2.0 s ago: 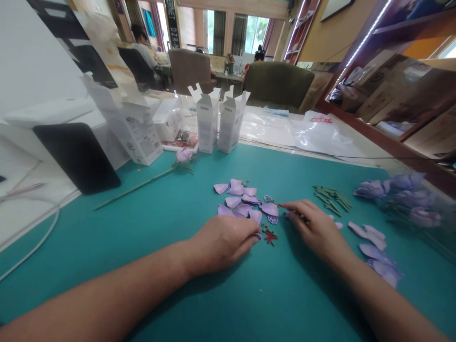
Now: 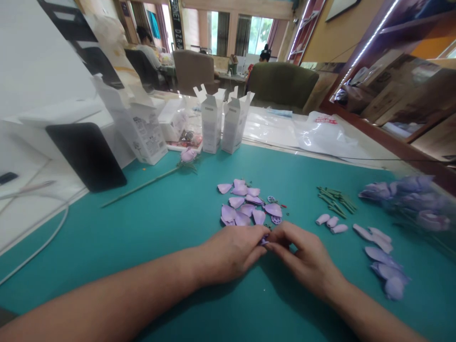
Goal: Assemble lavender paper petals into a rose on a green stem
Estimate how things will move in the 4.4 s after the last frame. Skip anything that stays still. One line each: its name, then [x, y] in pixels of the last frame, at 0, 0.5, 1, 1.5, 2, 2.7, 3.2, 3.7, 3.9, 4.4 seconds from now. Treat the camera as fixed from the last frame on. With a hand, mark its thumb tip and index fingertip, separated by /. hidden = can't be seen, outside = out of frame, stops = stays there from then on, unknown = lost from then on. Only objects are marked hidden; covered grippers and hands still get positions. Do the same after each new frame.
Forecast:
left hand: [265, 250]/[269, 246] [266, 248]/[268, 246] [266, 248]/[268, 246] [269, 249]/[273, 247] [270, 249]/[269, 244] [266, 239]/[267, 238] [266, 240]/[263, 236] [268, 247]/[254, 246] [269, 247]/[254, 246] [269, 250]/[254, 250]

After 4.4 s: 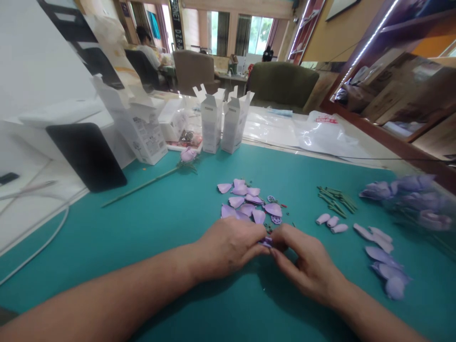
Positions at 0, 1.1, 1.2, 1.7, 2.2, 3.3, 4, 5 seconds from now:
left hand: [269, 250]/[254, 250] [267, 248]/[257, 243] [267, 249]/[257, 244] [268, 250]/[259, 245] [266, 242]/[268, 237] [270, 248]/[257, 246] [269, 248]/[263, 243] [271, 254]/[258, 253]
right hand: [274, 245]/[274, 254] [274, 244]/[271, 248] [274, 245]/[271, 249] [272, 244]/[270, 248] [274, 241]/[271, 242] [269, 246]/[266, 250] [269, 246]/[269, 251] [269, 250]/[271, 256]

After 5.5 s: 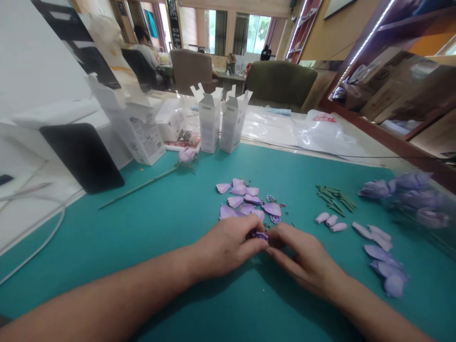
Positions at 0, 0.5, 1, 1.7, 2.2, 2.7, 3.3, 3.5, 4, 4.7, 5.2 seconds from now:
purple ring-shaped flower base: [261, 236] [255, 219] [253, 222] [255, 230] [255, 231] [254, 233] [255, 232] [256, 231] [257, 227] [256, 226] [252, 217]
pale lavender rolled rose bud: [321, 218] [321, 218] [318, 209] [271, 231] [269, 234] [267, 237] [280, 231] [288, 232] [295, 233] [290, 242] [275, 229]
lavender petal: [376, 252] [376, 252] [376, 252] [376, 252] [376, 252] [376, 252] [376, 252] [376, 252] [376, 253] [376, 255] [360, 212]
left hand: [265, 242]/[262, 241] [264, 223]/[259, 224] [265, 233]/[264, 222] [259, 243]/[265, 234] [260, 244]/[265, 234] [259, 246]/[263, 236] [265, 241]/[270, 237] [266, 239]/[268, 237] [273, 236]/[268, 232] [272, 240]/[268, 231] [272, 232]/[261, 217]
right hand: [270, 245]/[269, 250] [323, 213]/[313, 211] [312, 210]/[310, 210] [281, 232]/[276, 230] [280, 236]/[273, 235] [278, 238]/[271, 237] [279, 235]/[272, 235] [281, 237]/[273, 238] [347, 207]/[341, 212] [372, 249]/[363, 245] [363, 211]/[360, 213]

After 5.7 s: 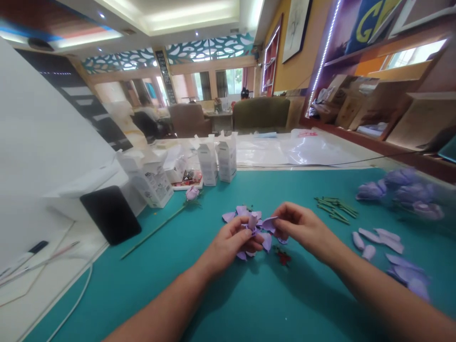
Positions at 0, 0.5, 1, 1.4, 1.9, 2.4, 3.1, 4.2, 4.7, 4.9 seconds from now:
purple ring-shaped flower base: [250, 229] [250, 226] [252, 228] [253, 229] [253, 230] [254, 230] [252, 229] [255, 233] [259, 236] [256, 237]
pale lavender rolled rose bud: [252, 222] [255, 223] [257, 225] [259, 228] [258, 230] [260, 231] [256, 225] [260, 231] [264, 233] [261, 234]
lavender petal: [270, 224] [265, 227] [267, 229] [268, 230] [268, 231] [269, 232] [271, 231] [275, 237] [278, 240] [277, 242]
lavender petal: [399, 261] [399, 261] [399, 261] [399, 261] [399, 261] [399, 261] hidden [397, 257] [382, 227] [332, 213]
left hand: [259, 229]/[257, 225] [262, 228]/[257, 225] [264, 228]/[260, 226] [265, 231]/[262, 227] [266, 231]/[262, 228] [268, 232]/[261, 230] [267, 231]/[256, 225] [270, 235]/[260, 230] [275, 241]/[264, 235] [276, 239]/[266, 232]
right hand: [270, 222]/[274, 224] [269, 226]/[271, 226] [270, 227]/[270, 227] [269, 228]/[270, 228] [268, 229]/[270, 229] [267, 230]/[270, 230] [366, 226]/[363, 231] [397, 253]/[397, 255] [381, 226]/[376, 226] [335, 211]/[323, 207]

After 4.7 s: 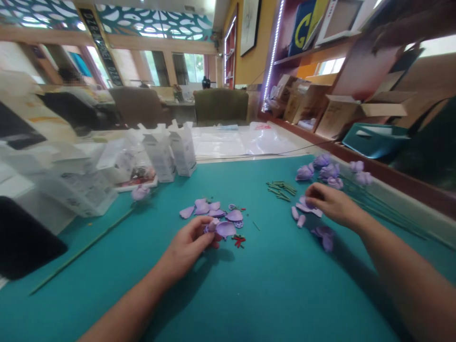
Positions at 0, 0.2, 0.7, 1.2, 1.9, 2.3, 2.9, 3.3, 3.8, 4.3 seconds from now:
purple ring-shaped flower base: [209, 229] [204, 231] [207, 232] [207, 232] [208, 233] [208, 236] [206, 233] [205, 226] [204, 223] [202, 222]
pale lavender rolled rose bud: [213, 225] [209, 227] [215, 233] [216, 238] [218, 239] [219, 240] [219, 234] [219, 219] [217, 219] [214, 220]
lavender petal: [225, 229] [223, 232] [227, 238] [230, 238] [229, 241] [230, 243] [227, 244] [216, 241] [209, 239] [199, 236]
lavender petal: [306, 201] [268, 197] [204, 215] [201, 217] [197, 221] [203, 225] [205, 223] [206, 214] [207, 226] [206, 227]
left hand: [221, 231]/[216, 227] [220, 229]/[216, 224] [216, 236]/[217, 228] [214, 237]/[222, 226] [212, 241]/[221, 230] [214, 243]/[222, 233] [216, 240]/[220, 227] [213, 236]/[215, 219] [210, 231]/[214, 215] [208, 229]/[211, 215]
right hand: [306, 201]/[304, 202] [273, 194]/[266, 192] [226, 211]/[227, 219] [226, 216]/[224, 223] [224, 217]/[222, 228] [221, 220]/[222, 232] [224, 218]/[220, 224] [222, 216]/[226, 217] [221, 219]/[222, 216] [218, 222]/[219, 222]

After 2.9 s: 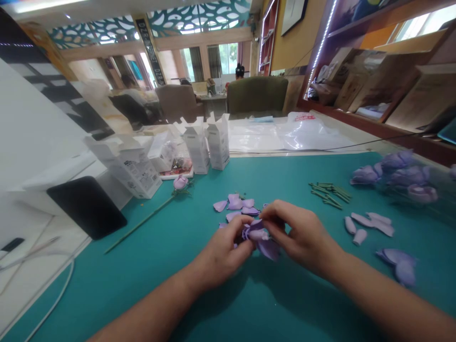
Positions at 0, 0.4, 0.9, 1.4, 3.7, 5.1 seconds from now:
purple ring-shaped flower base: [245, 231] [244, 224] [243, 220] [242, 219] [252, 229] [248, 228]
pale lavender rolled rose bud: [259, 235] [260, 219] [258, 218] [255, 219] [261, 227] [264, 234]
lavender petal: [269, 248] [257, 242] [248, 238] [238, 233] [240, 234] [240, 244]
lavender petal: [256, 226] [259, 214] [258, 229] [255, 229] [268, 237] [270, 244]
lavender petal: [405, 273] [405, 273] [405, 273] [405, 273] [375, 258] [261, 219]
left hand: [256, 241]/[259, 227] [254, 236]/[254, 218] [250, 230]/[253, 213] [247, 228]/[250, 212] [261, 237]/[260, 227] [252, 237]/[257, 223]
right hand: [268, 219]/[264, 225] [264, 216]/[267, 218] [262, 219]/[263, 216] [260, 222]/[260, 222] [379, 252]/[370, 241] [274, 215]/[261, 220]

